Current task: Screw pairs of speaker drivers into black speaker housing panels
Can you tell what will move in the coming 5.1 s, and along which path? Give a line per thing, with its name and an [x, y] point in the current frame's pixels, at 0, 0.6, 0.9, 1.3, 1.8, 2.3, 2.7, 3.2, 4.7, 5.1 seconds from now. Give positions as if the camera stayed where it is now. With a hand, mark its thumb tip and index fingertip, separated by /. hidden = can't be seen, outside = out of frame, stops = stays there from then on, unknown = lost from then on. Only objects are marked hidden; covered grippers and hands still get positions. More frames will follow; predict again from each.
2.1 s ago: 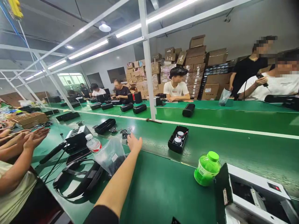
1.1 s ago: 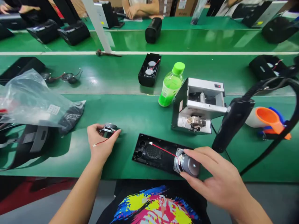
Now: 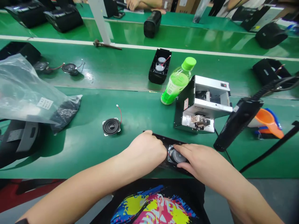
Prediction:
round speaker driver with red wire: [112, 127] [112, 127] [112, 126] [112, 126] [113, 137] [111, 139] [112, 142] [156, 149] [158, 149] [159, 149]
left hand: [157, 150]/[156, 156] [188, 170]/[193, 170] [142, 122]/[142, 106] [119, 128]/[111, 119] [123, 141]/[112, 140] [115, 139]/[114, 138] [114, 145]/[120, 140] [150, 156]/[157, 144] [154, 154]/[161, 146] [155, 154]/[161, 147]
right hand: [181, 163]/[175, 149] [179, 159]/[178, 158] [179, 164]/[175, 147] [168, 156]/[169, 154] [179, 157]/[177, 158] [180, 156]/[177, 157] [188, 156]/[176, 155] [182, 161]/[175, 155] stops

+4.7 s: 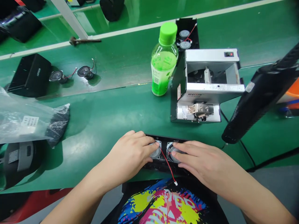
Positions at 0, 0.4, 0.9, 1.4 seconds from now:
right hand: [183, 160]/[173, 157] [183, 161]/[172, 156] [183, 162]/[174, 157] [208, 145]/[217, 127]

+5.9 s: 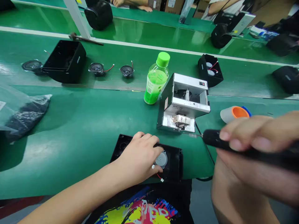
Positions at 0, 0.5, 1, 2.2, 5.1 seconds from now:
black electric screwdriver: hidden hidden [222, 194] [206, 196] [171, 153]
left hand: [160, 170]/[160, 152] [158, 169]/[162, 152] [158, 167]/[160, 153] [159, 166]/[159, 153] [156, 178]/[155, 173]

